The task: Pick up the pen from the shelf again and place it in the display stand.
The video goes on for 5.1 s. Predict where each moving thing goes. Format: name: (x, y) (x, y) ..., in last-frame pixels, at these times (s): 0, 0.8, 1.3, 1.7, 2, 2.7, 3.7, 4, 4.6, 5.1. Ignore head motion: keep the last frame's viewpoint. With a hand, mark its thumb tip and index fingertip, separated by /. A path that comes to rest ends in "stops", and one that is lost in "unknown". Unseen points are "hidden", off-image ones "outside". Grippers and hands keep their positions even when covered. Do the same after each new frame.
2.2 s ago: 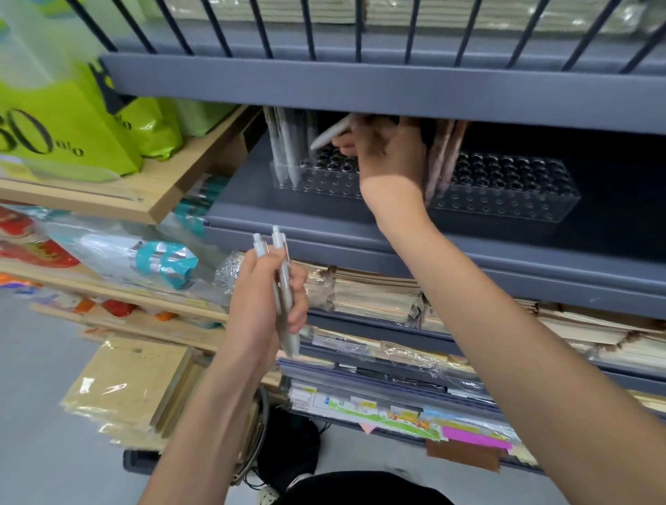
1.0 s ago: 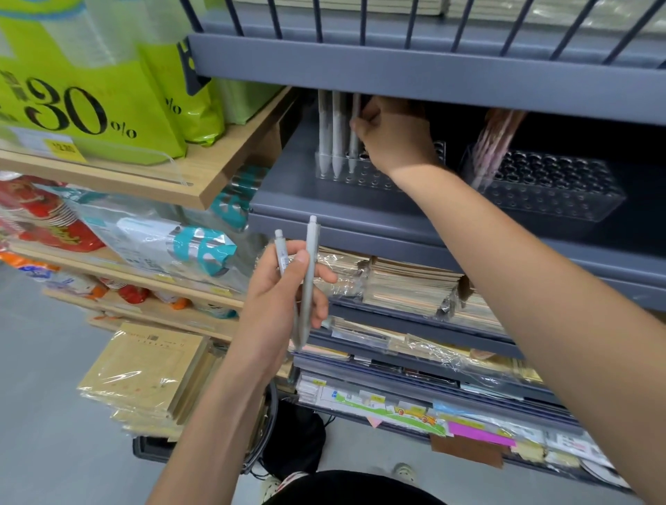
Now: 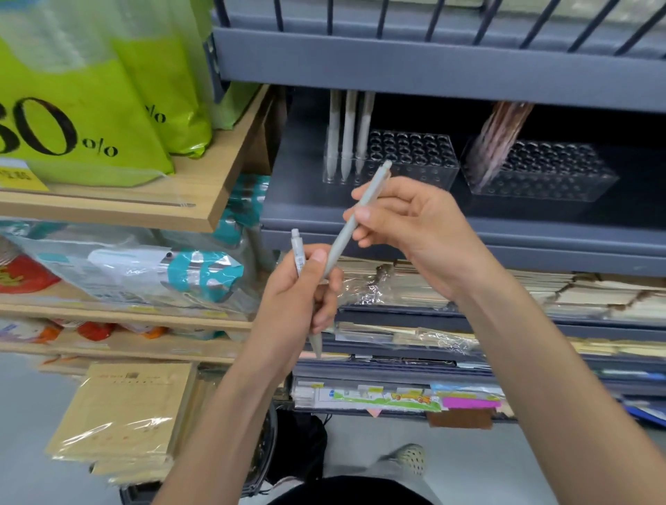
light gray pen: (356, 219) (377, 104) hidden hidden hidden hidden hidden hidden hidden hidden
light gray pen: (306, 289) (304, 266) (302, 261) (300, 246) (344, 224) (454, 137) (392, 122) (390, 119) (377, 134) (379, 130)
left hand: (319, 251)/(337, 262) (305, 239)/(322, 231) (305, 236)/(320, 222) (302, 245)/(306, 235) (345, 238)/(337, 225) (350, 174)/(315, 140) (365, 180)/(332, 127) (365, 181)/(332, 128) (364, 181)/(334, 128) (363, 179)/(328, 125)
right hand: (361, 213)/(357, 200) (371, 103)/(378, 121) (364, 119)/(374, 121) (384, 133)/(386, 126) (351, 194)/(353, 197) (437, 135)/(441, 134) (408, 116)/(393, 122) (406, 116)/(393, 120) (387, 123)/(384, 125) (388, 117)/(385, 109)

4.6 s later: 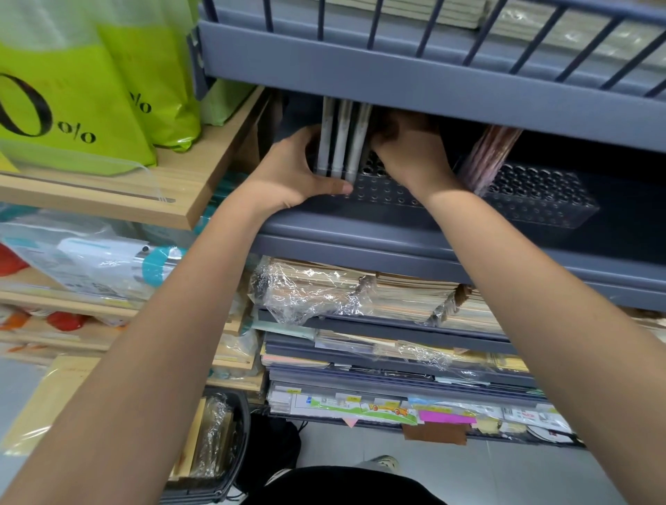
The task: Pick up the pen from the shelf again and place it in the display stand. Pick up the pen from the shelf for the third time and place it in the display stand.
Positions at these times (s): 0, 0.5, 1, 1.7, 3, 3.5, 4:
left hand: (353, 189)/(327, 133) (351, 187)/(322, 130) (305, 301)/(321, 299) outside outside unknown
right hand: (380, 134)/(377, 135) (380, 128)/(379, 120) (490, 306)/(476, 302) outside outside outside outside

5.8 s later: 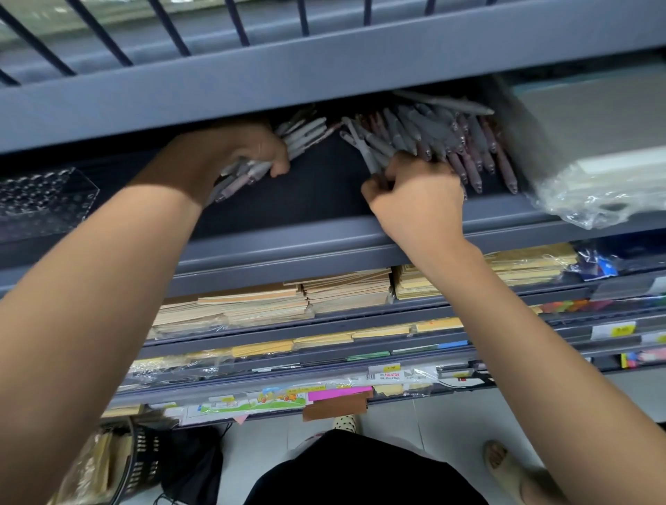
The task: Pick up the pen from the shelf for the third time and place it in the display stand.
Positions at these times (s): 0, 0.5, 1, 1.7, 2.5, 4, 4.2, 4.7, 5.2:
bunch of gray and pink pens: (268, 156) (281, 149) (294, 141) (268, 178) (24, 436) outside outside outside outside
light gray pen: (364, 151) (362, 150) (362, 151) (388, 142) (244, 330) outside outside outside outside
pink pen: hidden (306, 144) (300, 153) (292, 168) (41, 438) outside outside outside outside
pink pen: hidden hidden hidden hidden (24, 402) outside outside outside outside
right hand: (377, 174)/(391, 179) (374, 174)/(390, 178) (377, 174)/(391, 182) (384, 176)/(391, 180) (241, 398)/(232, 365) outside outside outside outside

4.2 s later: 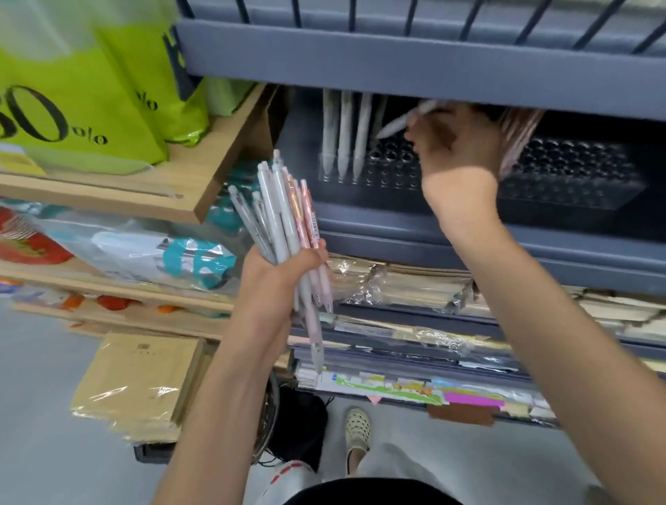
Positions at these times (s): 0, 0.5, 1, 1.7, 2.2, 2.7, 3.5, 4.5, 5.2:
bunch of gray and pink pens: (289, 239) (293, 247) (288, 254) (348, 239) (375, 232) (365, 240) (358, 224) (303, 226) (251, 241)
light gray pen: (414, 117) (383, 113) stops
pink pen: (316, 245) (319, 256) (323, 260) (519, 192) (575, 146) (551, 145) (535, 144) stops
light gray pen: hidden hidden hidden hidden hidden hidden (394, 300) (430, 260) (431, 171)
pink pen: (300, 221) (310, 233) (305, 239) (365, 219) (389, 215) (374, 219) (358, 196) (295, 198) (243, 216)
left hand: (324, 258)/(315, 240) (330, 270)/(325, 248) (330, 271)/(324, 250) (384, 258)/(381, 235) (418, 243)/(406, 225) (404, 248)/(389, 231) (396, 224)/(380, 208) (345, 222)/(327, 208) (285, 241)/(272, 227)
right hand: (415, 110)/(420, 120) (384, 105)/(391, 97) (382, 129)/(382, 158) (571, 163)/(570, 161) (645, 115)/(634, 119) (603, 105)/(593, 104) (520, 226)/(513, 232) (428, 309)/(426, 282) (394, 205)/(380, 195)

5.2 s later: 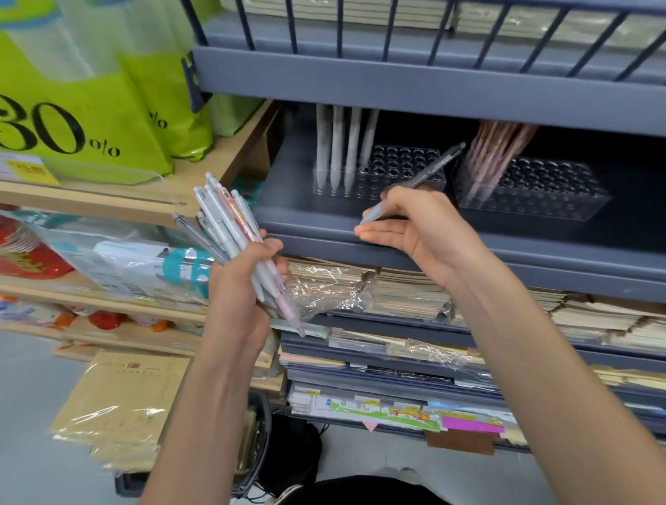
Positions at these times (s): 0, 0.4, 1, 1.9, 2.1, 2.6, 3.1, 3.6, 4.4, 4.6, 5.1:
bunch of gray and pink pens: (248, 245) (246, 251) (249, 264) (275, 268) (279, 267) (293, 270) (332, 271) (412, 265) (467, 263) (455, 263) (463, 263)
light gray pen: (414, 182) (421, 150) (380, 135) (368, 142) stops
pink pen: (241, 221) (240, 225) (247, 240) (281, 247) (284, 243) (300, 251) (350, 265) (440, 264) (499, 260) (511, 245) (611, 163)
left hand: (280, 244)/(268, 232) (281, 251)/(269, 238) (284, 260)/(274, 255) (310, 264)/(297, 257) (313, 261)/(302, 250) (328, 262)/(313, 259) (370, 290)/(358, 275) (451, 284)/(433, 271) (499, 274)/(492, 271) (492, 277)/(476, 281) (504, 278)/(489, 271)
right hand: (381, 213)/(369, 206) (396, 169)/(405, 154) (381, 139)/(379, 148) (366, 150)/(369, 151) (367, 153)/(370, 155) (365, 147)/(370, 154) (356, 217)/(354, 220) (444, 223)/(441, 221) (498, 227)/(510, 220) (519, 215)/(532, 210) (601, 164)/(604, 158)

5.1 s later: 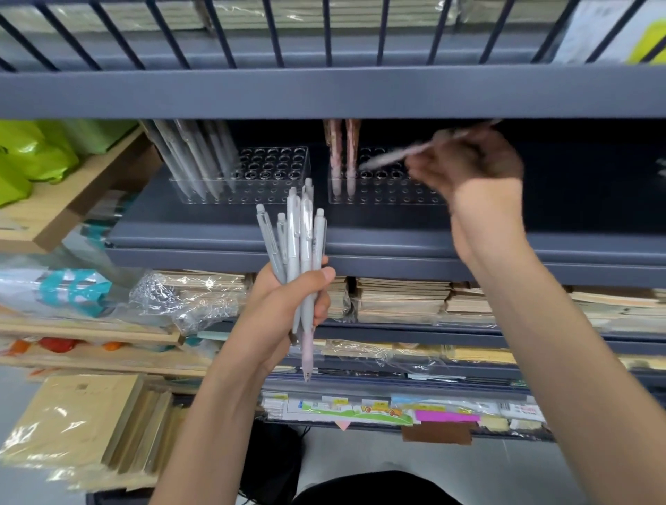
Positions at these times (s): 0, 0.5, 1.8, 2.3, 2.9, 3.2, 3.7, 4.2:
bunch of gray and pink pens: (298, 262) (281, 264) (246, 280) (163, 275) (91, 290) (83, 294) (78, 303) (82, 311)
pink pen: (427, 146) (374, 136) (351, 140) (351, 140) hidden hidden hidden hidden
light gray pen: (316, 255) (300, 255) (267, 269) (220, 265) (194, 144) (208, 153) (216, 146) (215, 150)
left hand: (337, 274)/(332, 267) (318, 271)/(308, 269) (273, 304)/(275, 288) (199, 292)/(196, 273) (132, 308)/(125, 286) (125, 311)/(116, 289) (120, 318)/(112, 299) (123, 328)/(118, 306)
right hand: (432, 146)/(435, 140) (401, 111)/(375, 127) (269, 221)/(280, 233) (236, 214)/(238, 222) (207, 111)/(187, 132) (190, 109)/(215, 128) (209, 145)/(219, 138) (211, 153)/(219, 150)

